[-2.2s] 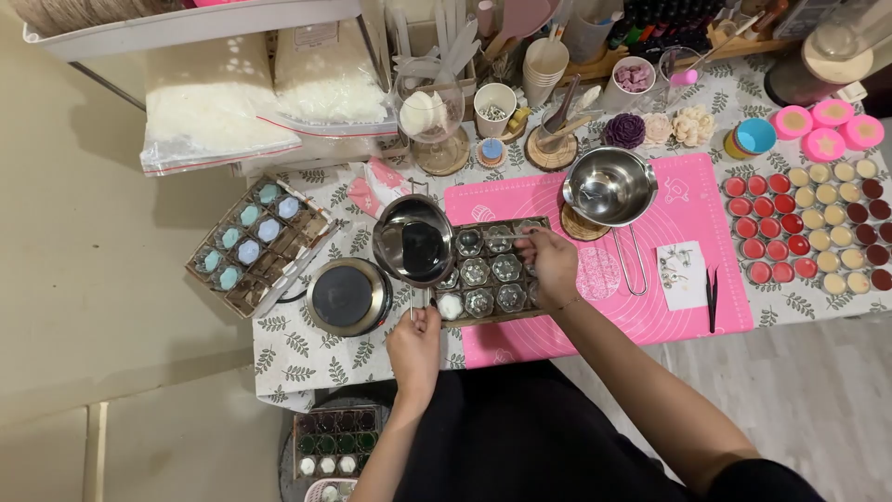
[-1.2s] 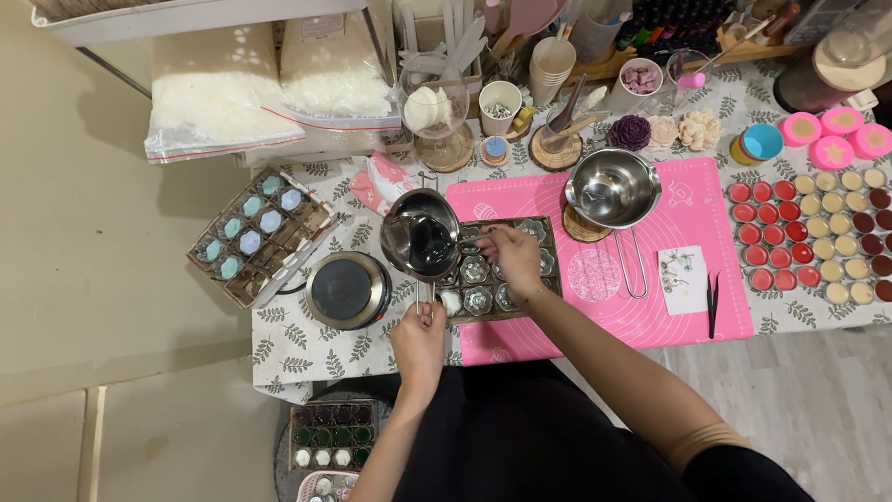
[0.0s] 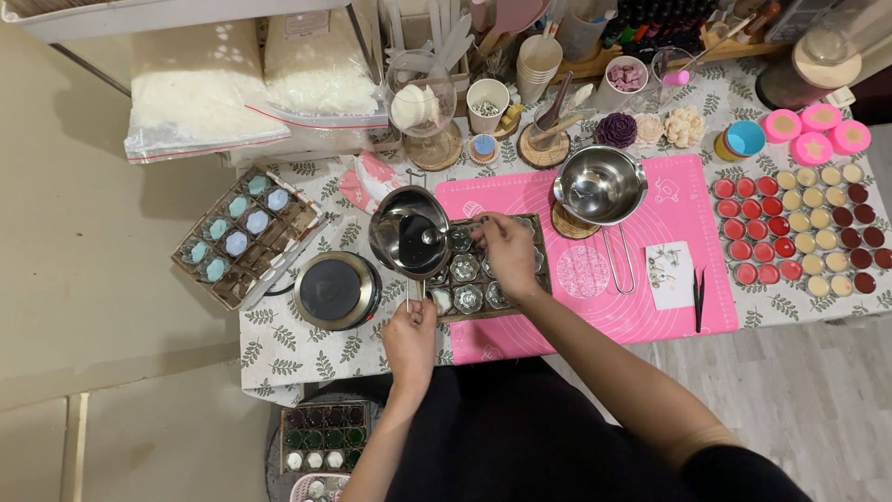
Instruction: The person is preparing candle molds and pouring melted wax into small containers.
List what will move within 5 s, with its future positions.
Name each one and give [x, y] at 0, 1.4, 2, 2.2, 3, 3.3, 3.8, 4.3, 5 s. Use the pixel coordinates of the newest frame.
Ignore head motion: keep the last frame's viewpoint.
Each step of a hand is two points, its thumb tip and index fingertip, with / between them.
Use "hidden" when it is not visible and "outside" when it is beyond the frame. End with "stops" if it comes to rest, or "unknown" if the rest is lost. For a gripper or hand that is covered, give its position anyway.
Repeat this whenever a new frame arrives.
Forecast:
small metal spoon: [463, 223] [471, 220] [462, 231] [485, 229] [458, 225] [456, 240] [490, 229] [478, 225] [465, 235]
right hand: [487, 223]/[473, 219] [501, 218]/[487, 213] [500, 226]/[488, 224] [520, 226]/[508, 222] [483, 220]/[471, 216] [486, 232]/[474, 229] [524, 227]/[513, 223] [504, 227]/[492, 220] [502, 230]/[490, 226]

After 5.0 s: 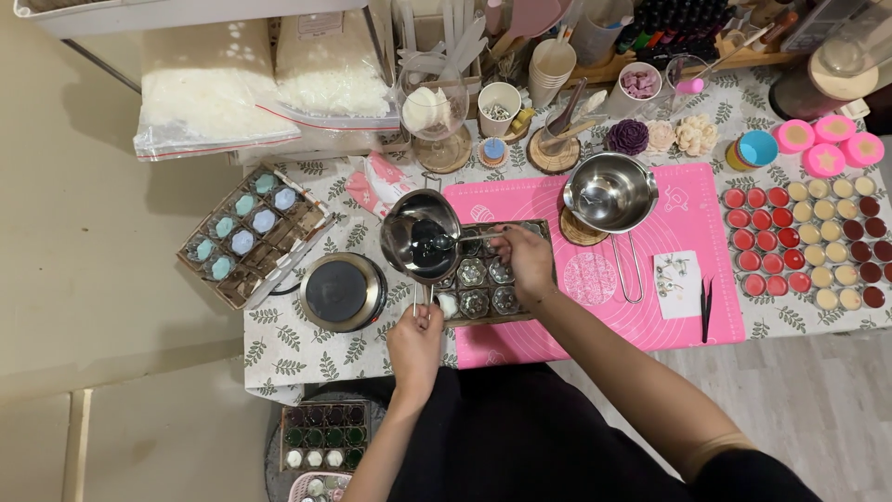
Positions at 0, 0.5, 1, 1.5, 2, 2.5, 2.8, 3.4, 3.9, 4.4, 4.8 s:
small metal spoon: [471, 238] [495, 236] [463, 236] [469, 236] [496, 234] [463, 228] [461, 243] [497, 232] [483, 222] [463, 244] [489, 230]
right hand: [509, 233]/[496, 229] [519, 240]/[509, 233] [488, 230]/[477, 225] [505, 230]/[493, 227] [523, 235]/[512, 229] [488, 220]/[475, 216] [486, 234]/[472, 233] [534, 228]/[521, 224] [514, 220]/[499, 211] [493, 233]/[479, 234] [526, 226]/[511, 224]

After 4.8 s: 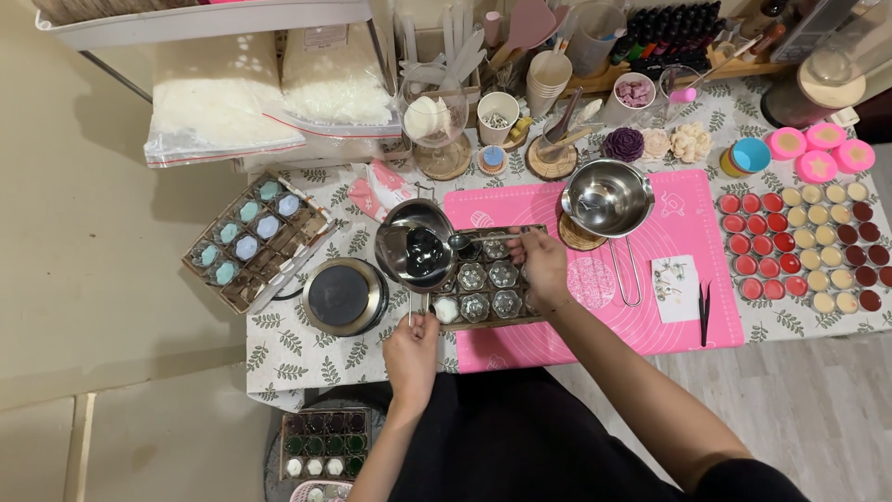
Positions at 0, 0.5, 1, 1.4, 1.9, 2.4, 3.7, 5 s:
steel melting pot with dark wax: [415, 245] [414, 247] [421, 244] [420, 245] [410, 245] [397, 238] [326, 253] [384, 244]
small metal spoon: [489, 238] [493, 235] [463, 245] [472, 242] [497, 241] [513, 233] [531, 254] [438, 242]
left hand: [431, 316]/[429, 330] [430, 315]/[429, 330] [434, 315]/[433, 329] [434, 315]/[433, 331] [426, 315]/[426, 330] [419, 307]/[422, 325] [361, 319]/[368, 344] [398, 315]/[401, 328]
right hand: [526, 234]/[511, 232] [518, 235]/[508, 229] [489, 234]/[476, 235] [508, 234]/[495, 234] [525, 237]/[513, 234] [550, 231]/[537, 229] [575, 254]/[561, 252] [470, 231]/[458, 230]

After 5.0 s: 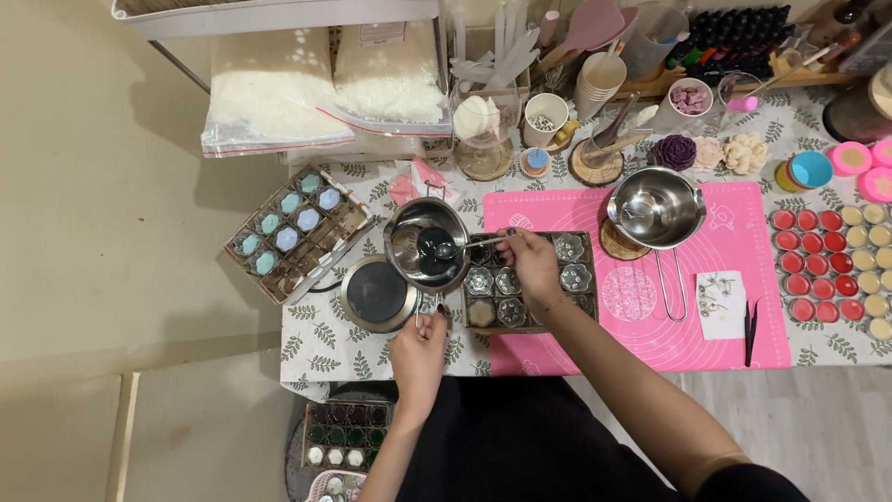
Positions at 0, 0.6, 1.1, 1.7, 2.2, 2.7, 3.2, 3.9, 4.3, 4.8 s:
steel melting pot with dark wax: [426, 244] [420, 237] [425, 241] [428, 243] [426, 241] [450, 247] [519, 244] [486, 240] [489, 240] [501, 244]
small metal spoon: [477, 244] [518, 249] [476, 232] [493, 240] [514, 249] [542, 240] [557, 251] [574, 249] [583, 249] [533, 251]
left hand: [438, 316]/[439, 329] [435, 310]/[433, 323] [437, 313]/[437, 328] [440, 314]/[438, 329] [441, 313]/[440, 329] [462, 321]/[461, 335] [518, 319]/[512, 335] [496, 311]/[491, 329] [498, 313]/[495, 327] [505, 314]/[500, 328]
right hand: [511, 236]/[498, 234] [537, 248]/[526, 242] [506, 221]/[494, 220] [530, 231]/[516, 229] [531, 246]/[520, 239] [583, 239]/[569, 234] [585, 246]/[570, 244] [611, 249]/[597, 245] [611, 256]/[597, 245] [562, 243]/[547, 242]

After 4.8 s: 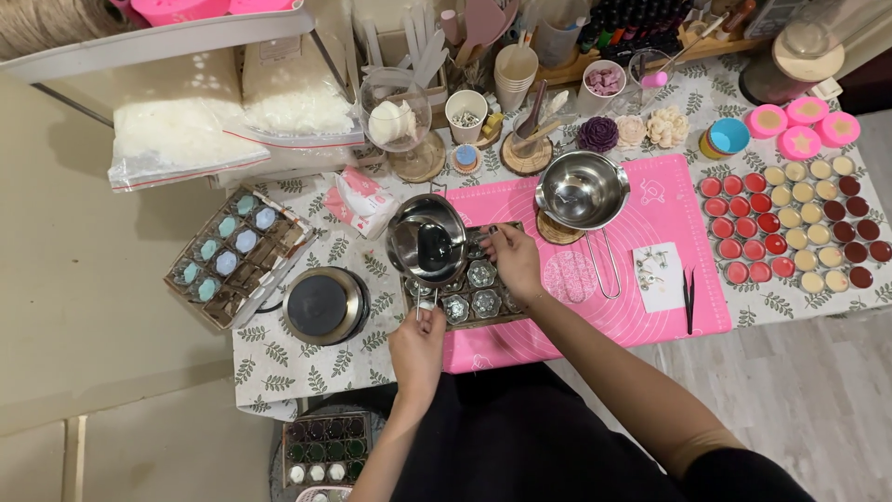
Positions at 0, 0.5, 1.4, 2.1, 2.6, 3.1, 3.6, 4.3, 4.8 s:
small metal spoon: [468, 243] [503, 232] [471, 233] [506, 235] [488, 225] [470, 241] [504, 239] [466, 241] [490, 231]
right hand: [494, 231]/[482, 231] [538, 228]/[523, 225] [493, 229]/[481, 226] [540, 230]/[525, 228] [513, 222]/[500, 217] [502, 235]/[488, 232] [531, 240]/[520, 232] [492, 233]/[478, 232] [529, 227]/[516, 222]

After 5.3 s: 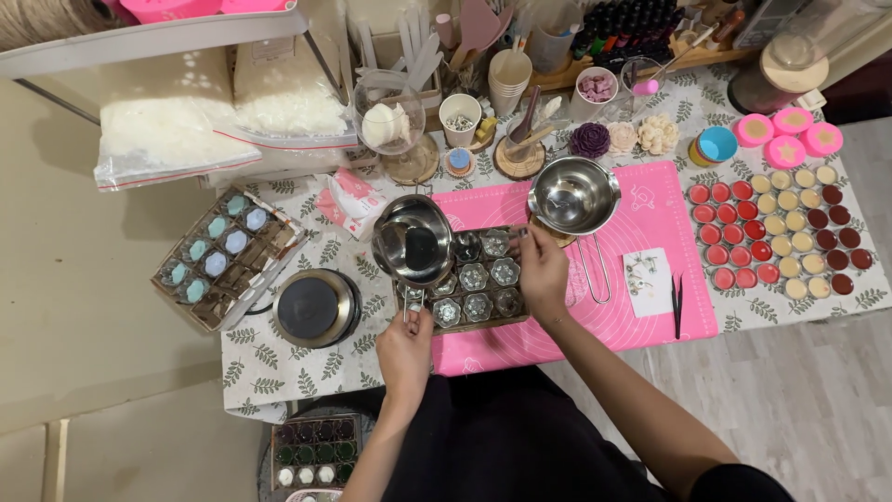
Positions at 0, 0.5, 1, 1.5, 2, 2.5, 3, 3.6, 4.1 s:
small metal spoon: [496, 237] [461, 243] [485, 238] [495, 237] [457, 245] [493, 241] [486, 234] [459, 247] [494, 239]
right hand: [524, 235]/[513, 228] [482, 236]/[470, 233] [519, 232]/[505, 229] [523, 235]/[512, 229] [481, 235]/[469, 235] [525, 236]/[512, 234] [510, 235]/[500, 228] [488, 240]/[476, 238] [525, 236]/[513, 232]

